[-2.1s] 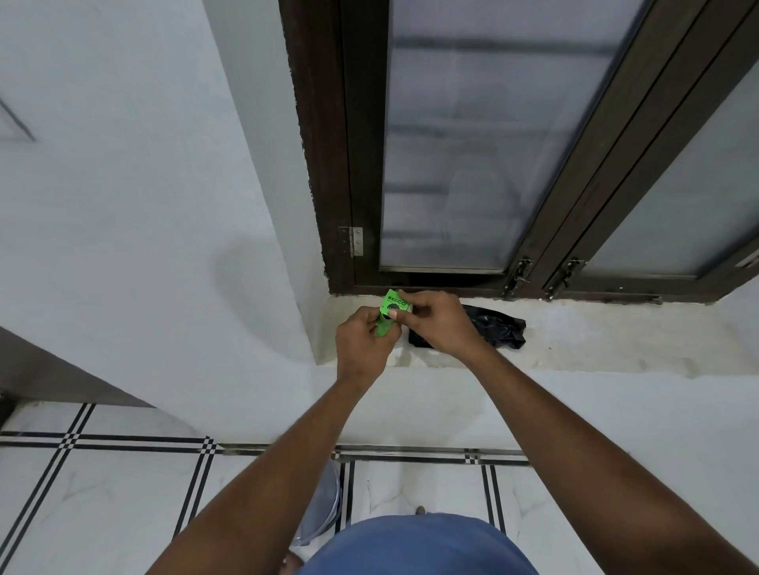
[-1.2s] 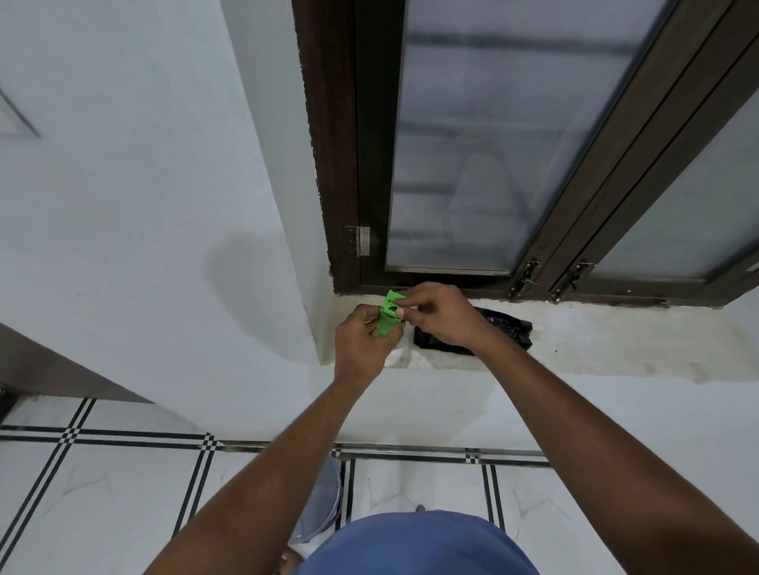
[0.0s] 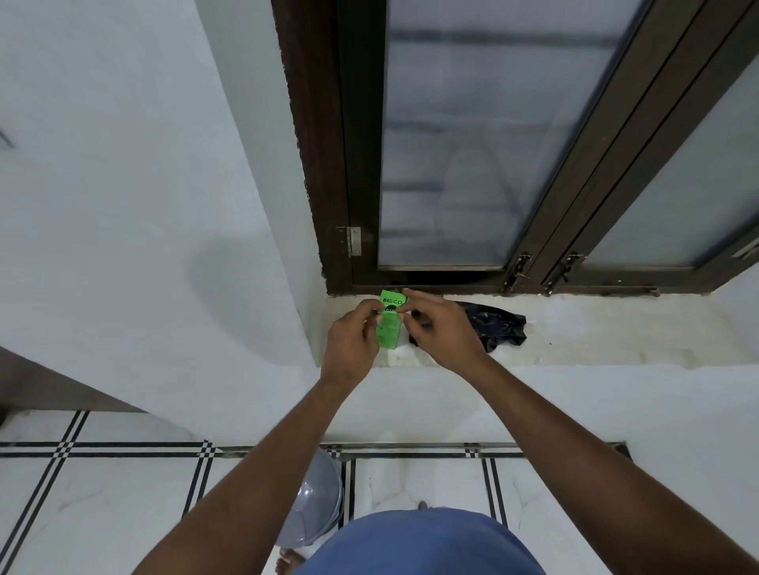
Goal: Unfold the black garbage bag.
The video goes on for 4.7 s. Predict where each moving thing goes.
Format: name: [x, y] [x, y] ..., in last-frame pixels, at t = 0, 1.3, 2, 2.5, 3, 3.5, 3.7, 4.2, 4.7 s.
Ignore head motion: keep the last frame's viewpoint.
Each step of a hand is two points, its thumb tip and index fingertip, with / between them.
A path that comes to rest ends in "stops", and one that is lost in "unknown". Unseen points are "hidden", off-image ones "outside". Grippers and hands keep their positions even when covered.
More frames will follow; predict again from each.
green and black box: [389, 321] [361, 327] stops
black garbage bag: [484, 325] [474, 323] [458, 372] [361, 560] outside outside outside outside outside
left hand: [377, 316]/[379, 306] [431, 347]/[428, 334] [439, 358]/[423, 349] [345, 462]/[352, 467] [281, 527]/[307, 547] [318, 546]/[313, 564] [324, 532]/[328, 550] [311, 508]/[315, 513] [284, 522]/[283, 527]
right hand: [405, 317]/[399, 308] [460, 345]/[456, 343] [447, 369]/[447, 373] [368, 480]/[387, 435] outside/[319, 560] [379, 554]/[411, 506] outside/[360, 571] [408, 529]/[394, 547] [406, 527]/[388, 546]

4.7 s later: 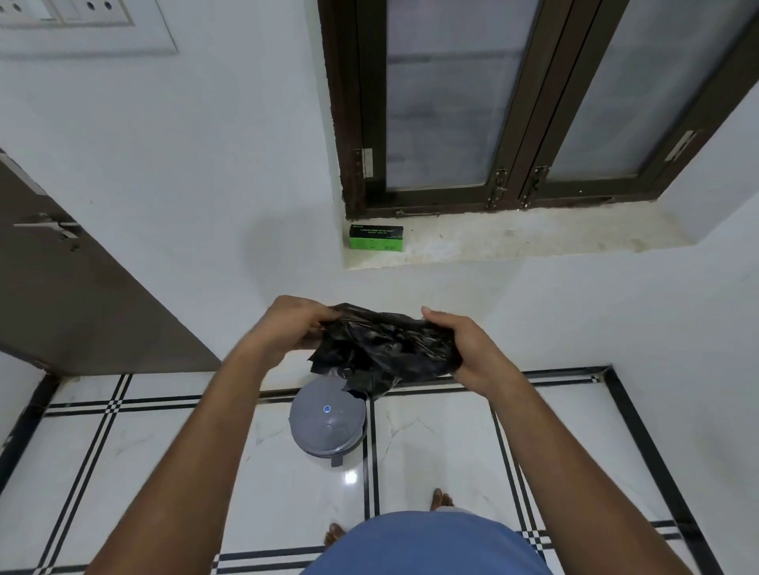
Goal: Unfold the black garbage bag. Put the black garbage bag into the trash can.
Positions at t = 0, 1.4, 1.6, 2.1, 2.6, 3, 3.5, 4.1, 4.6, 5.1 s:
black garbage bag: [383, 346] [369, 374] [387, 357] [373, 386] [383, 361] [371, 392] [331, 367] [335, 388] [343, 386] [348, 394]
left hand: [340, 314]/[339, 321] [306, 394]/[300, 392] [333, 364]/[328, 366] [379, 363]/[360, 343] [314, 348]/[334, 343] [298, 385]/[302, 395] [275, 361]/[281, 366] [253, 357]/[274, 362] [271, 350]/[287, 356] [275, 359]/[291, 365]
right hand: [421, 310]/[410, 330] [486, 304]/[473, 313] [468, 298]/[448, 318] [407, 323]/[404, 329] [443, 294]/[417, 311] [438, 328]/[431, 350] [402, 331]/[404, 362] [410, 326]/[401, 350] [416, 330]/[404, 346] [419, 339]/[408, 357]

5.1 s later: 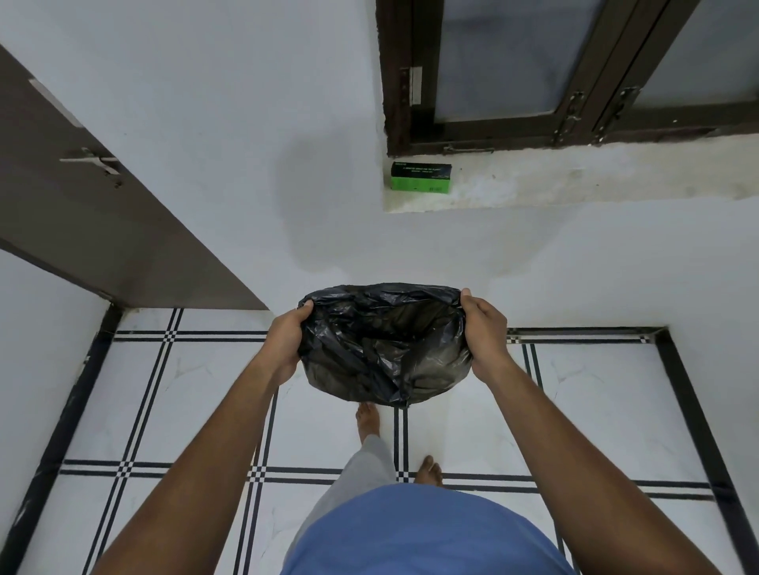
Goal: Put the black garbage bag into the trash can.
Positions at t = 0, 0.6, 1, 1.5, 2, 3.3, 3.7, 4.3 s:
black garbage bag: [385, 343] [369, 365] [360, 378] [361, 345] [362, 361] [360, 354] [362, 358] [365, 359]
left hand: [313, 304]/[329, 310] [319, 333]/[330, 341] [329, 352]/[338, 357] [355, 369]/[360, 363] [342, 360]/[344, 360] [321, 353]/[329, 362] [320, 384]/[330, 378] [325, 387]/[333, 380]
right hand: [464, 291]/[450, 309] [427, 324]/[421, 351] [399, 347]/[389, 360] [386, 351]/[379, 361] [388, 345]/[383, 352] [399, 338]/[395, 352] [406, 361]/[402, 365] [402, 364]/[396, 363]

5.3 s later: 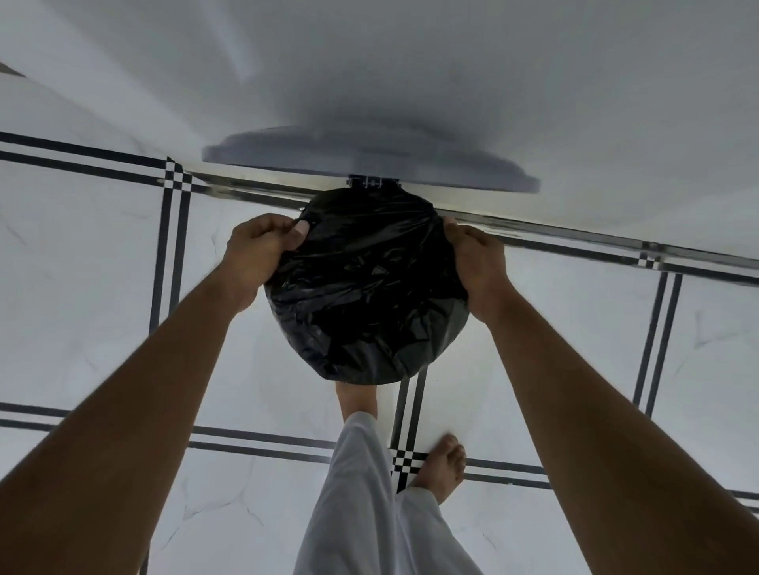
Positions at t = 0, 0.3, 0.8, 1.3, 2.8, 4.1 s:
left hand: [308, 224]/[304, 237] [303, 214]/[302, 240] [294, 229]/[314, 247] [297, 200]/[319, 238] [353, 289]/[347, 263] [306, 354]/[299, 368]
right hand: [441, 220]/[433, 242] [439, 212]/[427, 234] [431, 204]/[417, 223] [435, 211]/[419, 228] [440, 217]/[428, 216] [469, 318]/[438, 327]

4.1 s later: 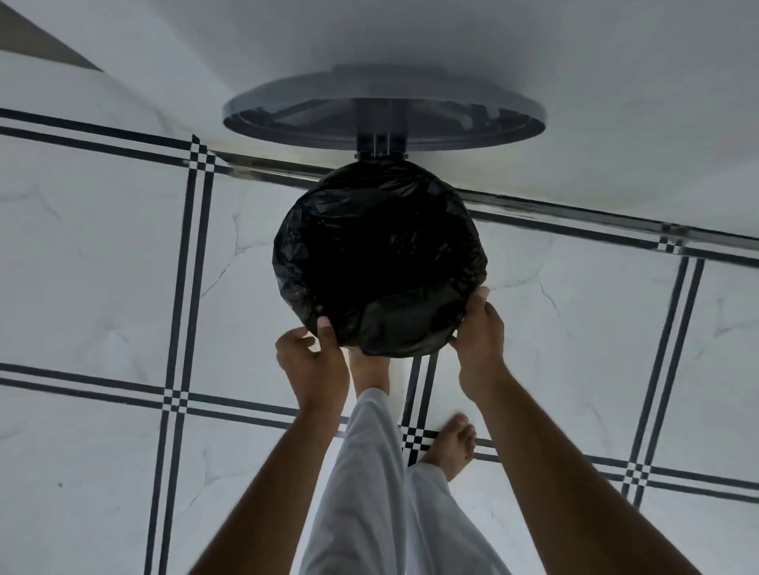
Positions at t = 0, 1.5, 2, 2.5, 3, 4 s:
round grey trash can lid: [384, 109] [384, 109] [384, 109] [384, 109] [384, 109] [386, 252]
left hand: [322, 319]/[316, 333] [301, 186]/[330, 215] [325, 167]/[335, 201] [331, 173]/[332, 191] [283, 186]/[299, 180] [368, 312]/[313, 254]
right hand: [481, 288]/[451, 298] [470, 196]/[439, 223] [455, 175]/[434, 216] [442, 172]/[436, 220] [529, 170]/[482, 176] [401, 329]/[444, 282]

